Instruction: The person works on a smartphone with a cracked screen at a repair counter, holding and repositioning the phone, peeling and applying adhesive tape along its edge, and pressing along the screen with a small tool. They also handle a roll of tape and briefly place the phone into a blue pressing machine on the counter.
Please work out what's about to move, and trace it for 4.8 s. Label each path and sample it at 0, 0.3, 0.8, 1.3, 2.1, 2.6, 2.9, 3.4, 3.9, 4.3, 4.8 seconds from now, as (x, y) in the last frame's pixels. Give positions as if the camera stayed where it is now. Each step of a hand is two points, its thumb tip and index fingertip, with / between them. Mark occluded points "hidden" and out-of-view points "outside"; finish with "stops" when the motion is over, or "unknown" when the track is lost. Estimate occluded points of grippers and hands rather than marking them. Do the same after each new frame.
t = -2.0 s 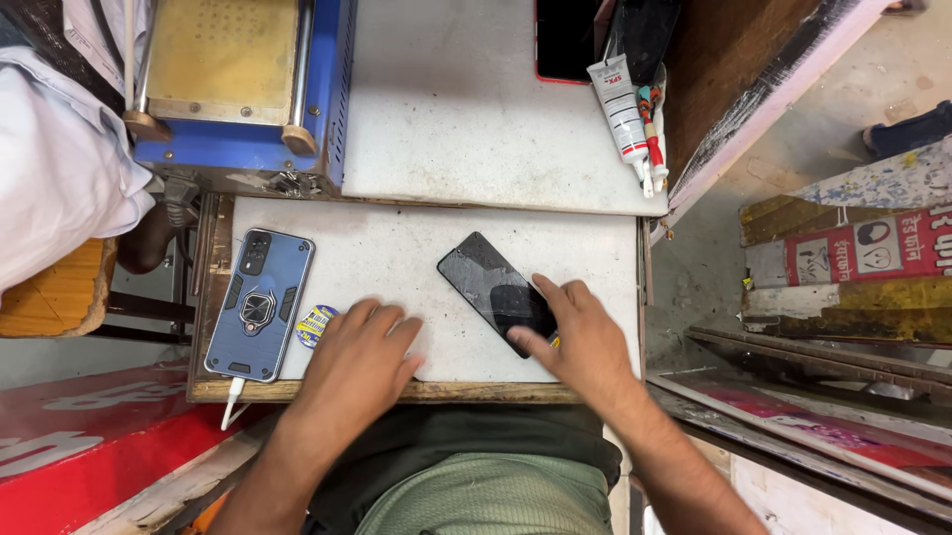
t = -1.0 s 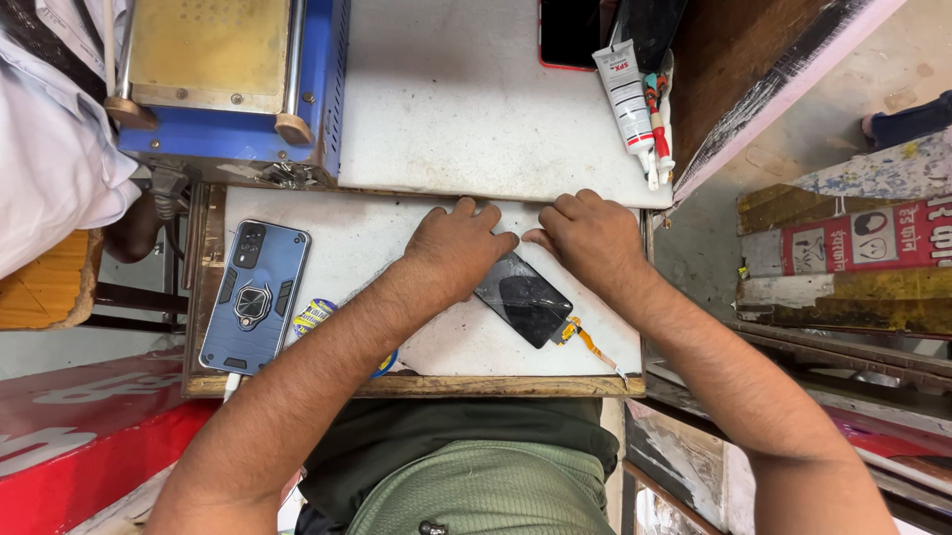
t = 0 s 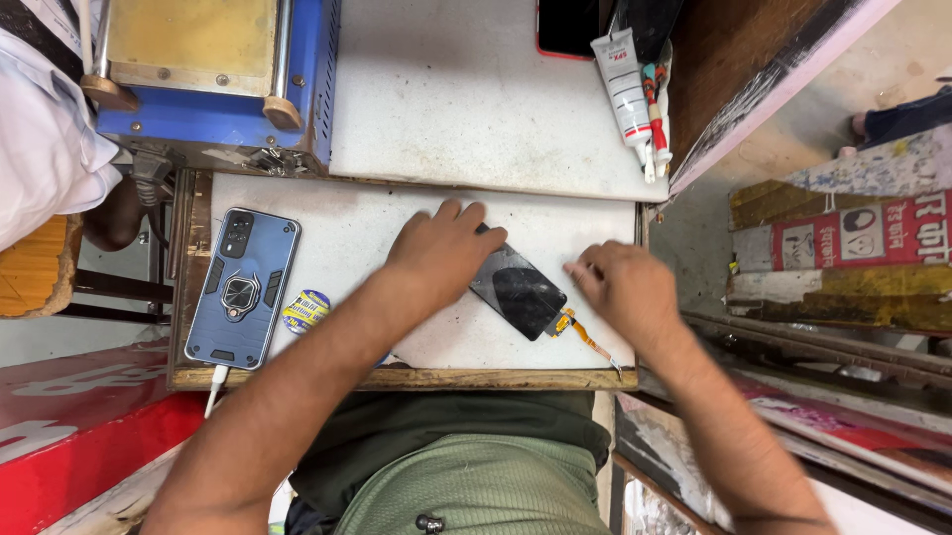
cracked black phone screen with orange flex cable: (512, 285) (496, 276) (500, 284) (500, 290) (502, 305) stops
round blue spool with yellow label: (375, 337) (376, 328) (354, 260) (286, 195) (300, 214) (283, 234) (328, 297) (337, 313) (380, 292) (355, 298) (372, 322)
left hand: (463, 270)/(498, 231) (414, 353)/(414, 300) (370, 279)/(378, 261) (316, 208)/(306, 194) (316, 210)/(299, 188) (310, 235)/(281, 214) (341, 287)/(343, 266) (338, 303)/(340, 284) (387, 298)/(371, 253) (355, 291)/(333, 277) (374, 312)/(371, 280)
right hand: (562, 275)/(586, 268) (514, 336)/(545, 270) (534, 338)/(550, 275) (535, 341)/(550, 278) (549, 345)/(539, 278) (569, 272)/(572, 256) (732, 229)/(715, 253) (752, 275)/(735, 300) (831, 266)/(811, 307) (629, 294)/(624, 295) (674, 265)/(654, 300)

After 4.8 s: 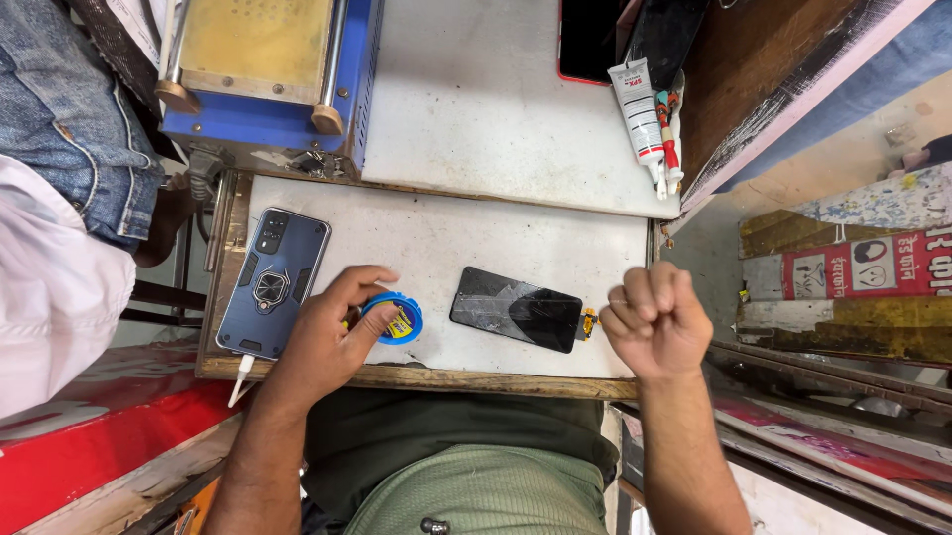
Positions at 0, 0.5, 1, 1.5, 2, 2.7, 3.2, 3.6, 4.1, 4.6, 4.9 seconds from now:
cracked black phone screen with orange flex cable: (516, 309) (514, 309) (513, 310) (514, 310) (517, 309) (473, 312) stops
round blue spool with yellow label: (391, 318) (400, 312) (398, 274) (409, 296) hidden hidden hidden hidden (457, 256) stops
left hand: (393, 311)/(391, 280) (413, 304)/(405, 293) (422, 295)/(428, 272) (428, 319)/(439, 289) (470, 324)/(470, 279) (455, 304)/(460, 282) (461, 278)/(488, 252) (454, 279)/(483, 261) (466, 269)/(493, 258) (475, 265)/(491, 259) (471, 265)/(486, 260)
right hand: (684, 278)/(664, 312) (539, 301)/(534, 271) (539, 286)/(534, 266) (541, 318)/(536, 280) (586, 312)/(587, 280) (550, 318)/(557, 299) (542, 284)/(553, 248) (651, 276)/(641, 292) (517, 321)/(528, 266) (519, 313)/(532, 274) (518, 314)/(535, 272)

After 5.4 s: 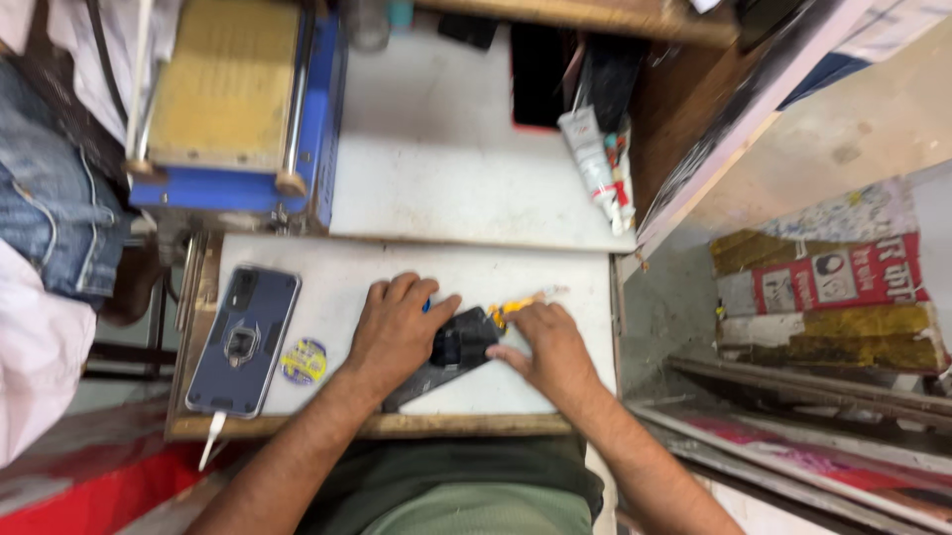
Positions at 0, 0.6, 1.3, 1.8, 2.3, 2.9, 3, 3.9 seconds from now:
round blue spool with yellow label: (424, 305) (419, 307) (411, 294) (406, 284) hidden hidden hidden hidden
left hand: (428, 323)/(456, 302) (433, 310)/(448, 303) (435, 309)/(451, 305) (433, 304)/(454, 296) (434, 307)/(451, 300) (420, 302)/(433, 300) (424, 302)/(440, 296) (436, 306)/(454, 295)

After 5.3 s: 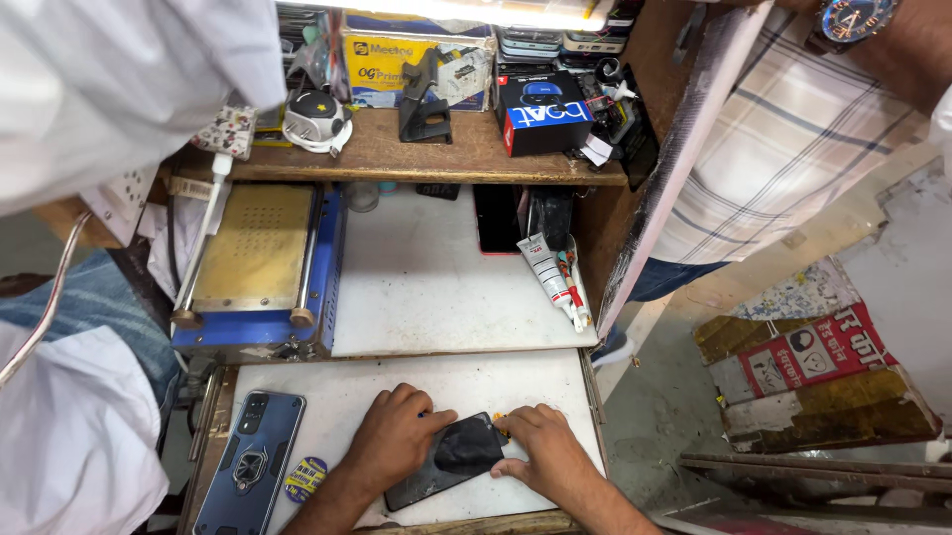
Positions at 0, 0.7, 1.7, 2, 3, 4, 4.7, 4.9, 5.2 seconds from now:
left hand: (435, 430)/(460, 416) (438, 413)/(446, 418) (438, 422)/(448, 427) (434, 415)/(443, 423) (439, 424)/(451, 426) (442, 429)/(457, 429) (440, 424)/(447, 430) (432, 417)/(435, 430) (440, 424)/(451, 428)
right hand: (494, 479)/(497, 425) (493, 476)/(498, 427) (499, 485)/(512, 444) (496, 484)/(511, 450) (548, 480)/(574, 479) (502, 483)/(524, 451) (504, 484)/(525, 455) (498, 482)/(510, 439) (500, 481)/(530, 462)

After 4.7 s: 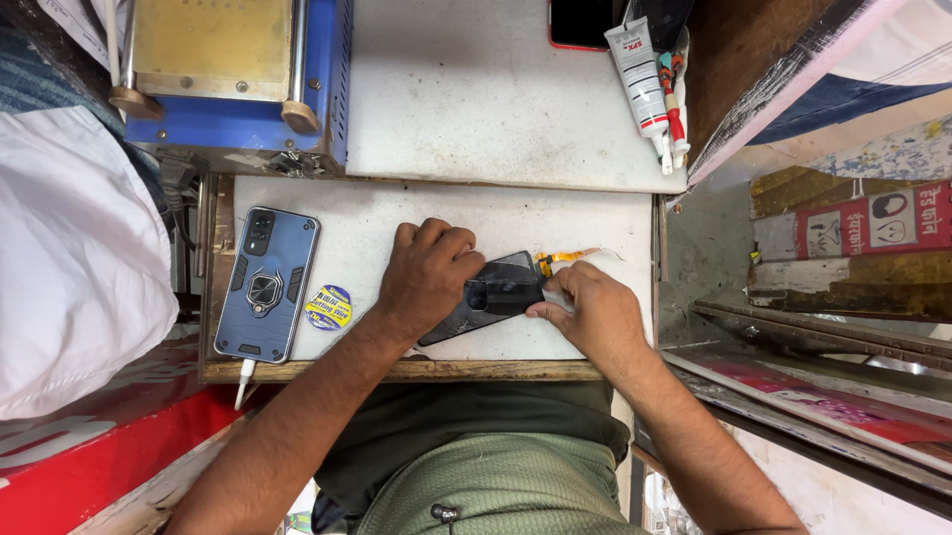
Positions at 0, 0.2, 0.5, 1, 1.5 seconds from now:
right hand: (530, 318)/(555, 294) (526, 317)/(543, 277) (527, 315)/(560, 300) (527, 314)/(551, 290) (527, 312)/(548, 284)

